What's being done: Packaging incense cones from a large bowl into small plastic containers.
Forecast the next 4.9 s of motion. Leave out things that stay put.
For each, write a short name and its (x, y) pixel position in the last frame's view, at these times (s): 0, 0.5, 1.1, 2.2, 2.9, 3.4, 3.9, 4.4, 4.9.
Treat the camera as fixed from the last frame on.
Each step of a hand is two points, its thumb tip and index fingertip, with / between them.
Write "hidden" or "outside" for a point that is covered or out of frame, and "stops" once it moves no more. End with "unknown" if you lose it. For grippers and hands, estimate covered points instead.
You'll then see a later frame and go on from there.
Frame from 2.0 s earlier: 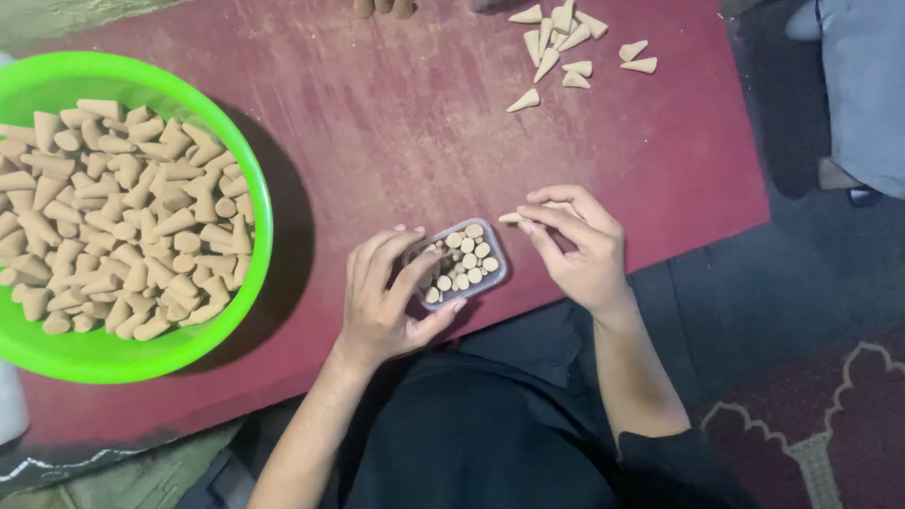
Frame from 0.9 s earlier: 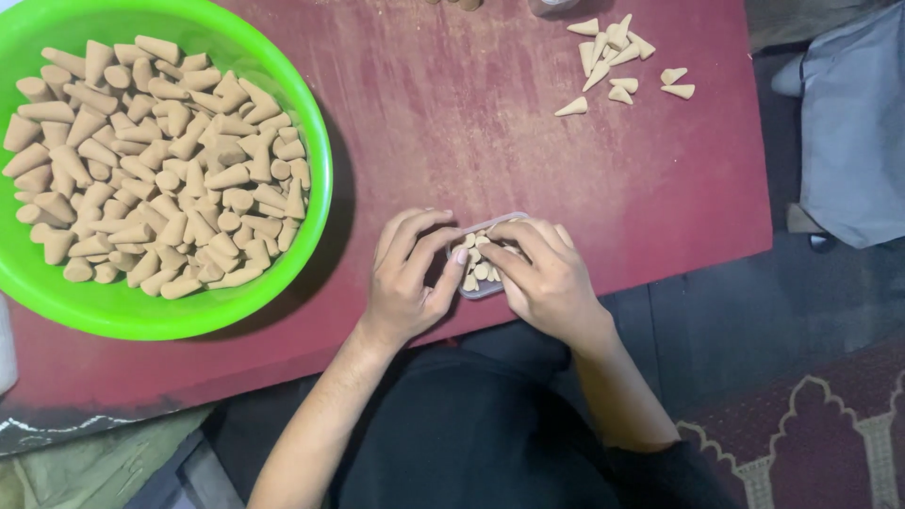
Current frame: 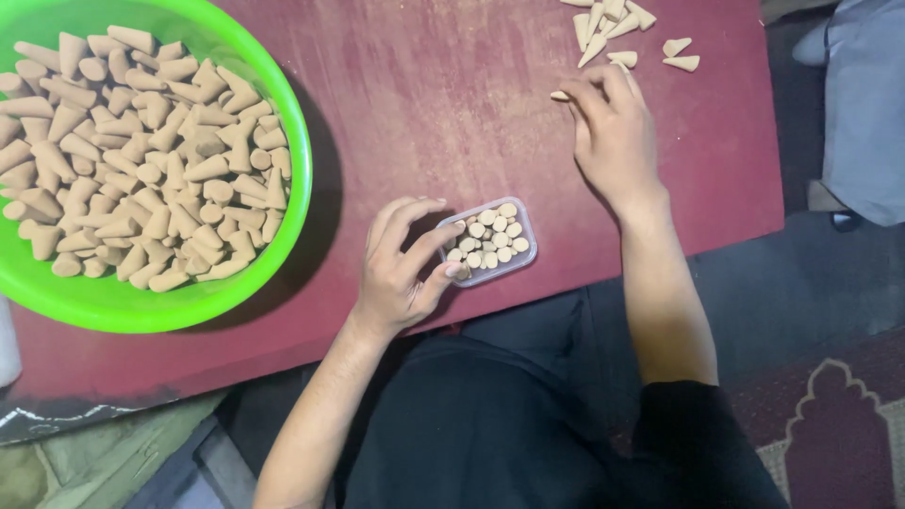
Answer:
tan incense cone: (563, 96) (497, 253) (481, 254) (481, 253) hidden hidden hidden hidden hidden
left hand: (456, 265)/(458, 228) (490, 296)/(476, 263) (493, 297)/(474, 271) (459, 235)/(459, 203) (482, 248)/(490, 211) (480, 247)/(493, 225) (471, 244)/(470, 241) (495, 257)/(493, 245) (493, 258)/(484, 246)
right hand: (569, 97)/(564, 89) (508, 258)/(503, 255) (491, 266)/(480, 262) (505, 255)/(484, 258) (518, 260)/(498, 267) (522, 259)/(497, 266) (519, 261)/(505, 274) (516, 262)/(515, 277) (517, 261)/(507, 272)

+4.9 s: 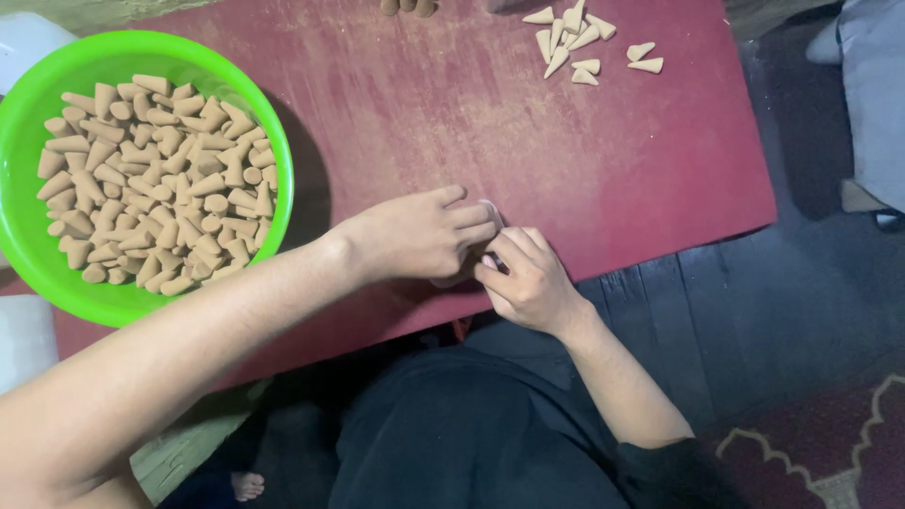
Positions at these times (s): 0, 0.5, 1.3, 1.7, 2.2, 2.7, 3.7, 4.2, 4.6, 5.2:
small clear plastic container of cones: (467, 245) (465, 246) (462, 246) (463, 245) (463, 244) (461, 250) (451, 241) stops
tan incense cone: hidden hidden hidden hidden hidden (480, 261) (493, 237) (480, 239) (472, 237) (453, 229)
left hand: (462, 257)/(455, 247) (458, 252)/(452, 249) (466, 248)/(461, 245) (468, 249)/(460, 246) (465, 248)/(459, 248) (453, 254)/(448, 245) (451, 279)/(450, 232) (439, 279)/(437, 247) stops
right hand: (485, 259)/(478, 270) (481, 259)/(468, 267) (480, 260)/(470, 270) (484, 260)/(471, 270) (481, 261)/(472, 270) (482, 262)/(467, 270) (486, 238)/(495, 231) (475, 245)/(484, 235) (469, 240)/(478, 226) (454, 235)/(456, 226)

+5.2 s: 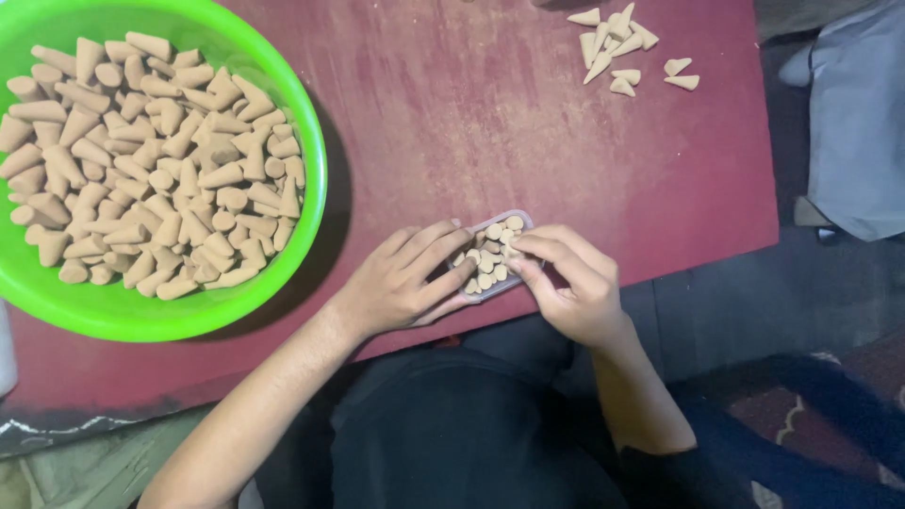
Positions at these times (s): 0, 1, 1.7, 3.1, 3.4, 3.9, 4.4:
tan incense cone: (506, 247) (490, 242) (469, 238) (487, 243) hidden hidden hidden
right hand: (505, 253)/(511, 244) (496, 246)/(496, 244) (480, 239)/(474, 242) (501, 253)/(486, 252) (659, 104)/(660, 76) (659, 57)/(648, 48) (643, 41)/(646, 29)

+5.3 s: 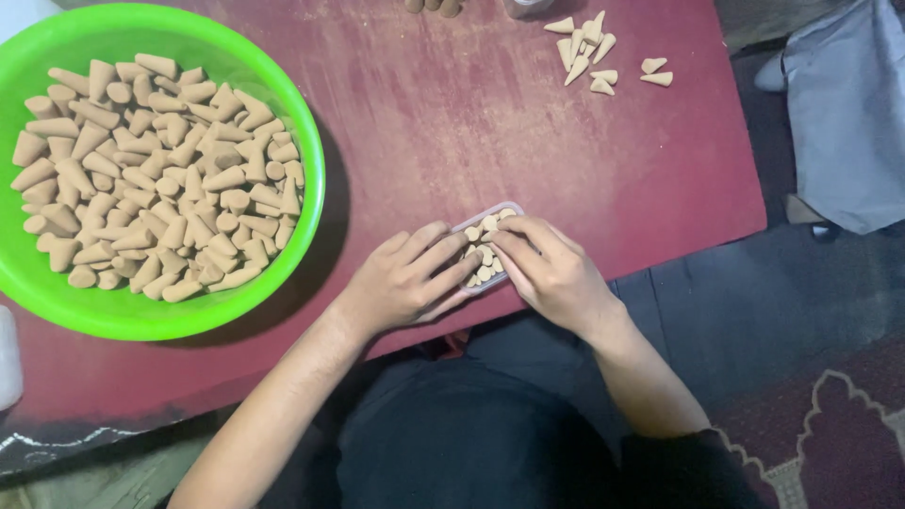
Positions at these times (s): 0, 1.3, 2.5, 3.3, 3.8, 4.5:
long tan incense cone: (577, 69) (577, 69) (593, 66) (480, 251) (481, 250) hidden
left hand: (474, 286)/(476, 258) (477, 295)/(487, 263) (477, 300)/(474, 255) (474, 301)/(478, 263) (476, 301)/(478, 263) (478, 308)/(474, 251)
right hand: (498, 244)/(489, 235) (564, 203)/(570, 175) (588, 71)/(590, 44) (485, 256)/(483, 254) (503, 253)/(489, 260) (600, 77)/(620, 29)

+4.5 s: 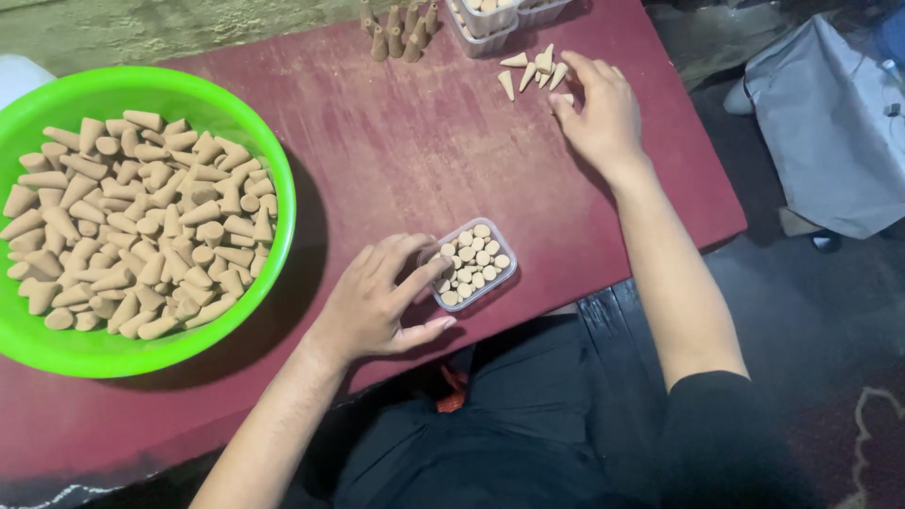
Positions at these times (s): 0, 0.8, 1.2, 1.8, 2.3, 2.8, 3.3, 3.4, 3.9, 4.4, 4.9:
tan incense cone: (559, 75) (548, 122) (472, 266) (465, 263) (462, 260) (460, 261) (461, 263) (461, 262) (462, 263) (462, 259) (470, 254)
left hand: (453, 320)/(442, 261) (453, 311)/(447, 257) (453, 312)/(453, 262) (453, 309)/(448, 258) (453, 309)/(446, 259) (452, 302)/(455, 276) (451, 296)/(455, 278) (452, 296)/(454, 280) (454, 295)/(455, 287) (456, 302)/(452, 293) (460, 310)/(463, 285)
right hand: (553, 97)/(564, 54) (552, 118)/(553, 100) (477, 268)/(475, 267) (464, 269)/(466, 271) (482, 271)/(460, 264) (467, 265)/(464, 263) (472, 264)/(466, 261) (471, 265)/(465, 264) (469, 264)/(465, 261) (479, 263)/(463, 265) (490, 262)/(469, 254)

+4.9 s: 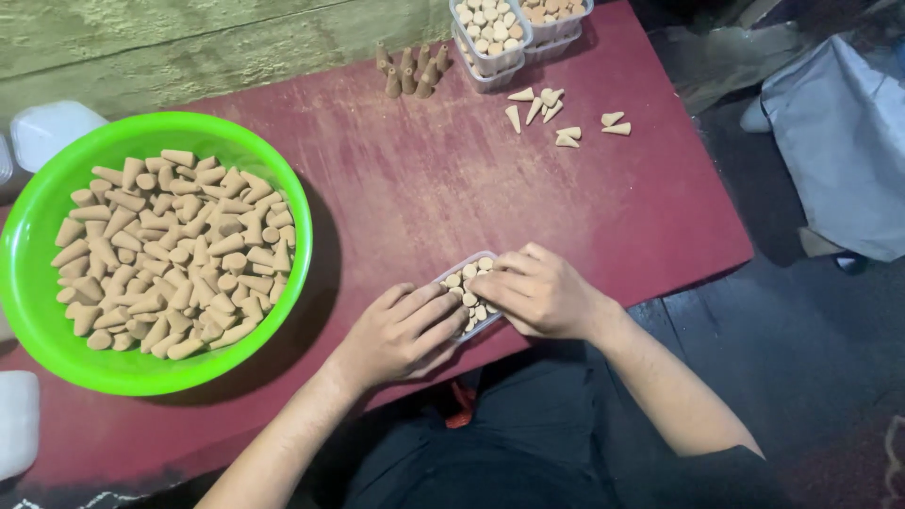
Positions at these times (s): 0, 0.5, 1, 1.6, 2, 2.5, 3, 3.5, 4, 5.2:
tan incense cone: (566, 141) (566, 141) (566, 141) (564, 143) (554, 149) (558, 148) (566, 157) (569, 151) (579, 139) (615, 134)
left hand: (459, 339)/(463, 315) (464, 334)/(471, 308) (472, 343)/(467, 294) (468, 316)/(476, 271) (502, 314)/(493, 267) (484, 311)/(489, 278) (463, 327)/(475, 313) (481, 311)/(490, 282) (508, 290)/(519, 265) (387, 284)/(368, 241)
right hand: (489, 294)/(469, 286) (475, 315)/(475, 295) (527, 241)/(525, 214) (589, 153)/(561, 126) (561, 151)/(553, 144) (568, 153)/(558, 150) (567, 164)/(564, 146) (577, 152)/(564, 136) (587, 138)/(574, 119) (599, 128)/(609, 117)

